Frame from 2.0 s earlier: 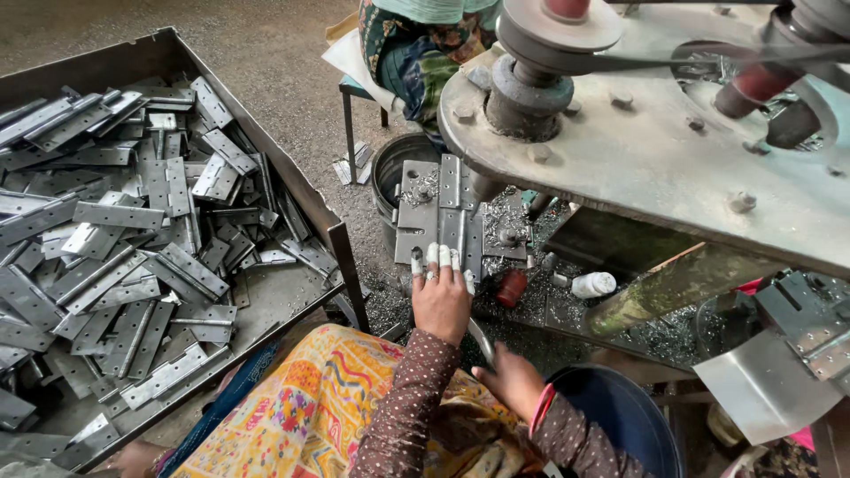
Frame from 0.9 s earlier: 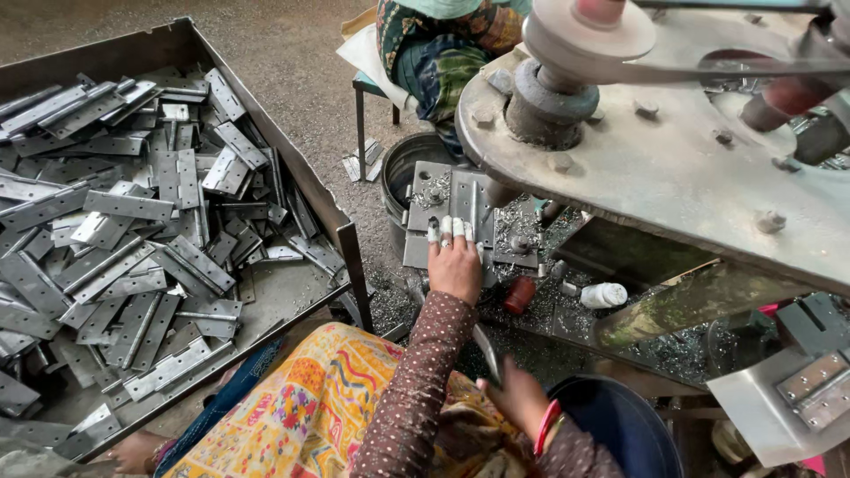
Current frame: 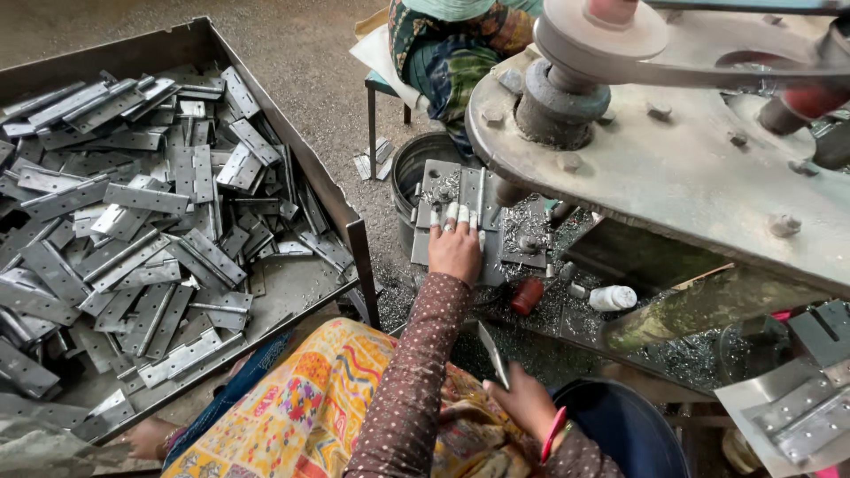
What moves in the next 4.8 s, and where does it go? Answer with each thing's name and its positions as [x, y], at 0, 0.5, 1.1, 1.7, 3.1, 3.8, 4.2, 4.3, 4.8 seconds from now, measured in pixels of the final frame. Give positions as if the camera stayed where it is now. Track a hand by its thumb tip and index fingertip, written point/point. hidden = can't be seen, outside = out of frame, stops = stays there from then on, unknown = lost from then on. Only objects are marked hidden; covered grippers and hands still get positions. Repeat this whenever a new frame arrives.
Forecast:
steel hinge: [479, 200] [502, 278] [460, 242] [477, 244] [476, 217] [478, 196] [471, 211] stops
steel hinge: [207, 262] [207, 262] [207, 262] [207, 262] [207, 262] [207, 262] [207, 262] [207, 262] [209, 288]
bent metal lever handle: [494, 353] [494, 351] [495, 350] [491, 361] [491, 361] [489, 359] [505, 354] [510, 357] [518, 360]
left hand: [473, 241]/[468, 234] [480, 291]/[483, 280] [473, 268]/[440, 247] [477, 274]/[471, 254] [474, 250]/[468, 231] [473, 236]/[468, 222] [291, 291]/[276, 279] [240, 302]/[217, 295] [204, 305]/[161, 301]

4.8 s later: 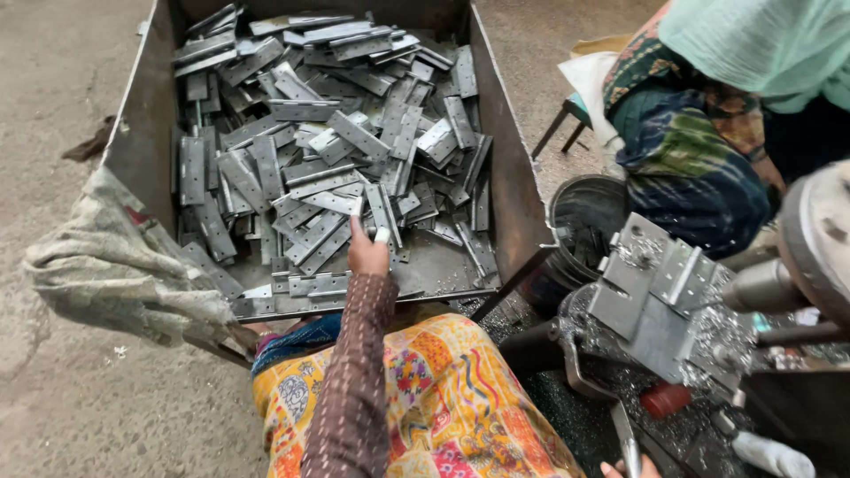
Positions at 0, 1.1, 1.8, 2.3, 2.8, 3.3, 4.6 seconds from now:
steel hinge: [684, 276] [697, 249] hidden hidden hidden hidden hidden
steel hinge: [380, 215] [646, 303] [656, 288] [661, 274] [670, 258] [649, 325] [660, 300]
bent metal lever handle: [626, 436] [598, 412] [581, 421] [580, 422] [579, 415] [606, 415] [586, 414]
left hand: [382, 230]/[352, 209] [645, 337]/[644, 315] [652, 321]/[653, 299] [649, 315]/[651, 298] [655, 294]/[653, 285] [635, 358]/[641, 338] [652, 336]/[655, 311]
right hand: [585, 430]/[606, 429] [583, 439]/[608, 435] [567, 438]/[597, 430] [565, 443]/[592, 436] [566, 435]/[591, 429] [588, 436]/[608, 439] [567, 437]/[595, 429]

